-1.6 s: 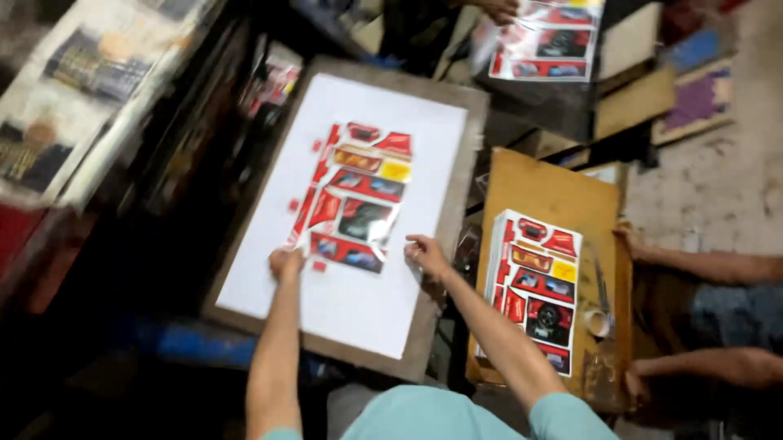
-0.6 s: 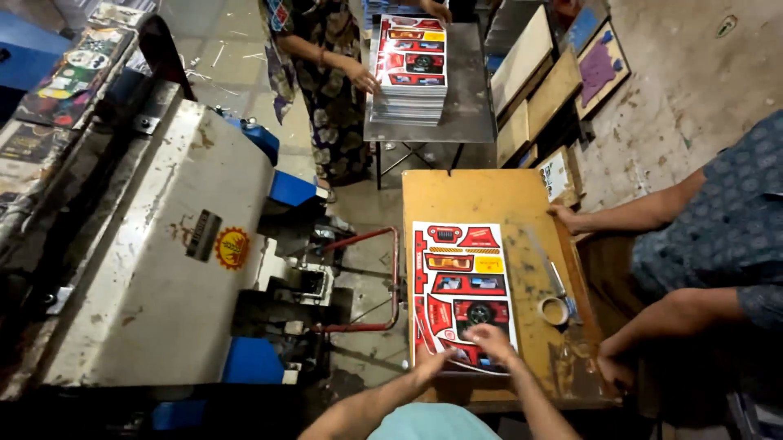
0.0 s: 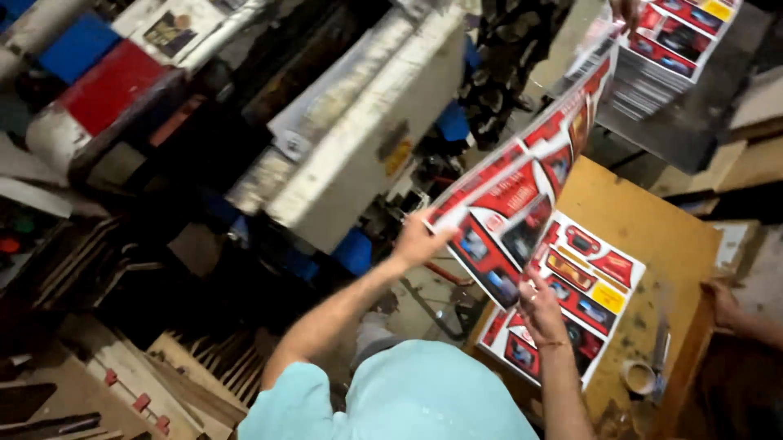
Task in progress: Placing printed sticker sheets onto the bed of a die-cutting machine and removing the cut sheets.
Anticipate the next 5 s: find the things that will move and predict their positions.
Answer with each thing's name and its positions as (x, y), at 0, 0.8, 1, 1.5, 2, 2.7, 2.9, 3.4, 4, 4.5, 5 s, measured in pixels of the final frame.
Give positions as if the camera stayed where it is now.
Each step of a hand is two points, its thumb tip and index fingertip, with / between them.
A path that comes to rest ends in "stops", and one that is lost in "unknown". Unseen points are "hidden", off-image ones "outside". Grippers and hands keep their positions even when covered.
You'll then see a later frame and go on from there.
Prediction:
red printed sticker sheet: (532, 183) (400, 140) (682, 3) stops
red printed sticker sheet: (573, 299) (573, 299) (573, 299) (554, 307) (539, 289) (459, 105) (423, 123) (399, 138) hidden hidden hidden
red printed sticker sheet: hidden hidden hidden hidden hidden (546, 272) (546, 272) (546, 272) (551, 288) (547, 279) (524, 140)
left hand: (456, 233)/(455, 218) (345, 170)/(336, 170) (324, 175)/(319, 172) (437, 249)/(438, 241) (513, 323)/(507, 314) (356, 161)/(355, 156) (346, 154)/(342, 151) (328, 170)/(323, 171) (440, 259)/(441, 252) (536, 298)/(535, 291) (433, 175)/(434, 164)
right hand: (522, 287)/(521, 270) (426, 206)/(428, 196) (454, 214)/(461, 205) (479, 321)/(490, 325) (534, 350)/(540, 347) (452, 207)/(462, 191) (422, 186)/(432, 180) (435, 192)/(440, 187) (480, 299)/(487, 299) (548, 336)/(558, 330) (515, 241)/(520, 226)

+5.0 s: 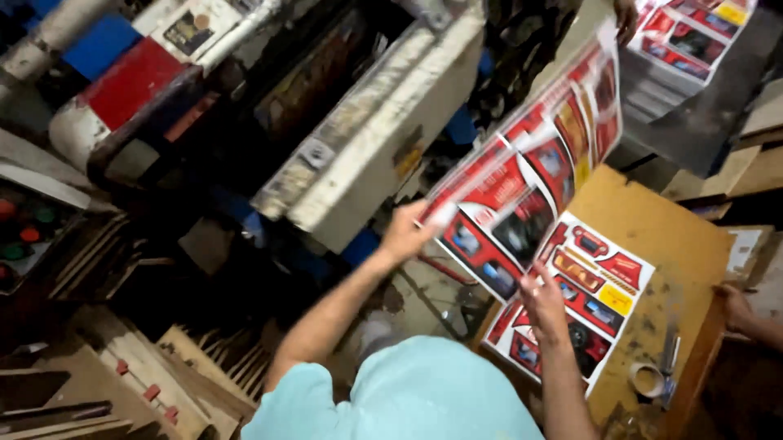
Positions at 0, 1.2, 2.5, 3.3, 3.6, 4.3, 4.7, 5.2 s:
red printed sticker sheet: (532, 177) (680, 31) stops
red printed sticker sheet: (581, 303) (561, 306) (515, 213) (409, 147) (652, 35) stops
red printed sticker sheet: hidden hidden (575, 306) (575, 306) (562, 313) (560, 302) (556, 277) (427, 123)
left hand: (443, 223)/(443, 211) (341, 181)/(339, 173) (470, 245)/(470, 224) (356, 180)/(349, 181) (324, 186)/(318, 177) (513, 358)/(512, 349) (546, 298)/(546, 280) (355, 179)/(353, 176)
right hand: (526, 282)/(530, 265) (485, 301)/(511, 309) (527, 294)/(523, 274) (435, 209)/(439, 198) (488, 283)/(504, 289) (513, 331)/(518, 328) (557, 347)/(554, 331) (446, 211)/(455, 196)

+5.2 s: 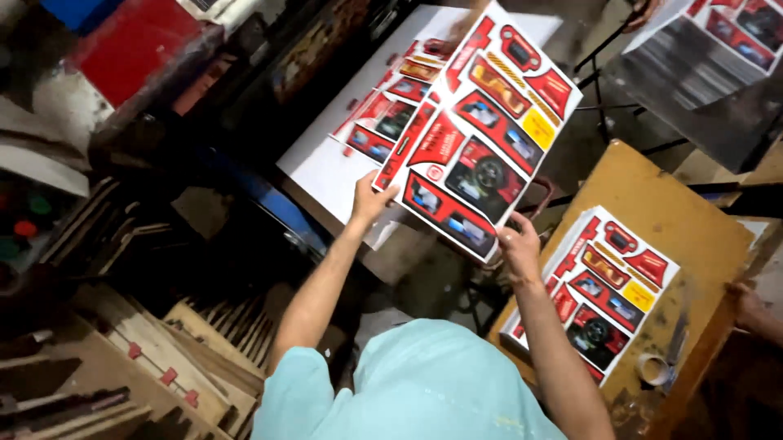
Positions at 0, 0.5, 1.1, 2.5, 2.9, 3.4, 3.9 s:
red printed sticker sheet: (483, 132) (454, 145) hidden (410, 106) stops
red printed sticker sheet: (599, 293) (599, 293) (589, 316) (496, 132) (466, 149) outside outside
red printed sticker sheet: hidden hidden hidden (611, 297) (611, 297) (605, 283) (598, 315)
left hand: (399, 189)/(396, 184) (387, 171)/(381, 170) (430, 226)/(429, 217) (417, 184)/(415, 178) (403, 168)/(393, 167) (366, 187)/(361, 178) (519, 343)/(520, 332)
right hand: (498, 230)/(507, 213) (470, 212)/(474, 199) (513, 334)/(528, 335) (498, 229)/(507, 215) (476, 215)/(482, 202) (528, 277)/(541, 279) (524, 325)/(530, 327)

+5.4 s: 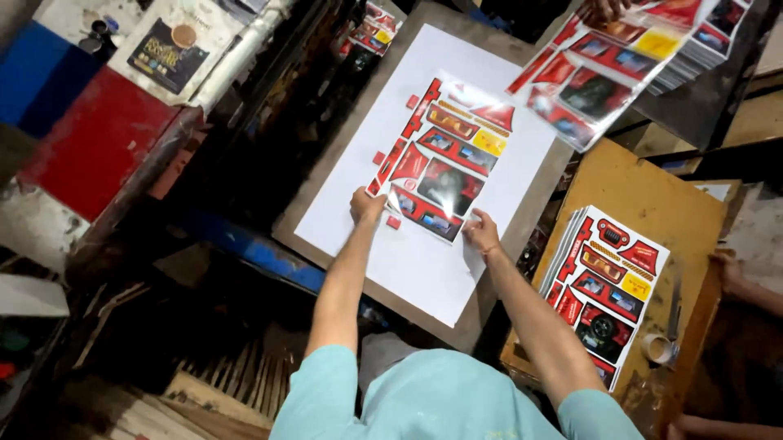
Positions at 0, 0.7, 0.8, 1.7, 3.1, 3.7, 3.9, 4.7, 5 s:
red printed sticker sheet: (447, 159) hidden hidden hidden outside outside outside outside hidden
red printed sticker sheet: (606, 297) (597, 311) (594, 301) (601, 243) outside stops
red printed sticker sheet: hidden hidden hidden (621, 305) (589, 301) (574, 298) (601, 307) (425, 121) (421, 129)
left hand: (384, 196)/(373, 195) (452, 260)/(448, 249) (492, 290)/(489, 279) (567, 293)/(568, 267) (410, 225)/(407, 214) (537, 334)/(539, 322) (586, 338)/(587, 326) (355, 172)/(347, 170) (357, 164)/(348, 163)
right hand: (469, 227)/(472, 208) (527, 327)/(538, 328) (530, 323)/(537, 325) (577, 317)/(572, 294) (509, 317)/(520, 321) (555, 346)/(560, 340) (582, 364)/(579, 354) (435, 204)/(442, 192) (441, 206)/(442, 190)

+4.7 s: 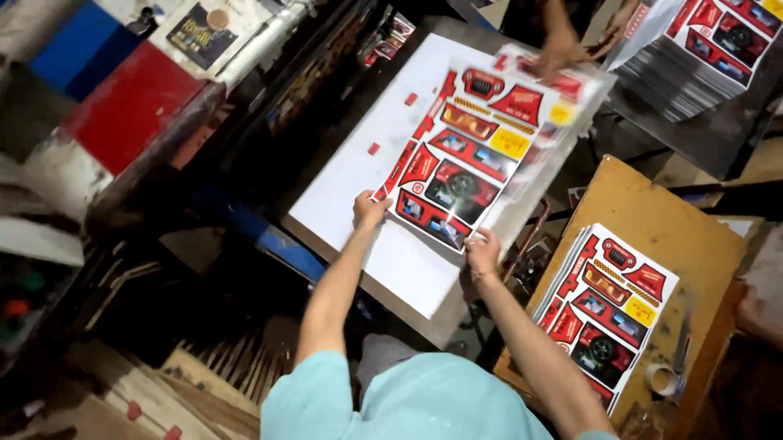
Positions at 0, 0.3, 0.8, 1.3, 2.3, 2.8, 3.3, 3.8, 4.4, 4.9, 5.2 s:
red printed sticker sheet: (467, 156) (460, 162) (730, 18) (730, 18) (730, 18) (730, 18) (730, 18) (730, 18) (730, 18) (730, 18) hidden
red printed sticker sheet: (603, 318) (603, 318) (602, 334) (620, 356) (484, 134) (453, 158) (724, 12) stops
red printed sticker sheet: hidden hidden hidden hidden (598, 313) (598, 313) (606, 329) (608, 340) (616, 257) (461, 121) (440, 139)
left hand: (392, 199)/(385, 196) (393, 190)/(384, 187) (399, 232)/(394, 223) (563, 386)/(560, 382) (404, 200)/(400, 192) (385, 181)/(374, 177) (421, 229)/(418, 218) (547, 370)/(546, 359) (557, 287)/(556, 271) (384, 176)/(376, 173) (381, 171)/(375, 169)
right hand: (468, 239)/(476, 228) (472, 240)/(475, 224) (528, 342)/(549, 349) (557, 366)/(561, 362) (494, 249)/(499, 234) (472, 228)/(474, 218) (519, 337)/(533, 344) (550, 360)/(549, 353) (579, 333)/(576, 312) (465, 214)/(475, 202) (460, 215)/(467, 201)

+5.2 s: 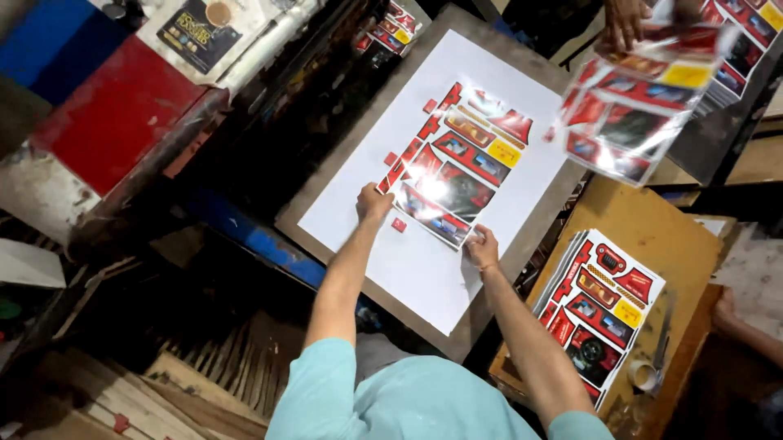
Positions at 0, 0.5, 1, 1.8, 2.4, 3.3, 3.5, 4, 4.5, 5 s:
red printed sticker sheet: (455, 169) (414, 128) (414, 128) (414, 128) (414, 128) (414, 128) (414, 128) (414, 128) (414, 128) hidden
red printed sticker sheet: (596, 318) (595, 321) (578, 326) (565, 247) (444, 152) hidden hidden hidden (409, 120) (409, 120)
red printed sticker sheet: hidden hidden hidden (594, 305) (594, 305) (570, 314) (562, 309) (562, 279) (500, 143) (445, 146)
left hand: (391, 195)/(384, 192) (389, 221)/(381, 209) (535, 368)/(532, 358) (536, 301)/(537, 281) (379, 190)/(372, 186) (485, 295)/(484, 282) (516, 366)/(517, 353) (595, 349)/(597, 335) (419, 215)/(416, 204) (374, 171)/(368, 169)
right hand: (470, 238)/(477, 223) (524, 331)/(547, 341) (535, 354)/(540, 351) (572, 337)/(565, 310) (457, 225)/(468, 213) (517, 334)/(528, 342) (520, 336)/(526, 340) (580, 367)/(576, 351) (512, 259)/(521, 236) (459, 210)/(465, 198)

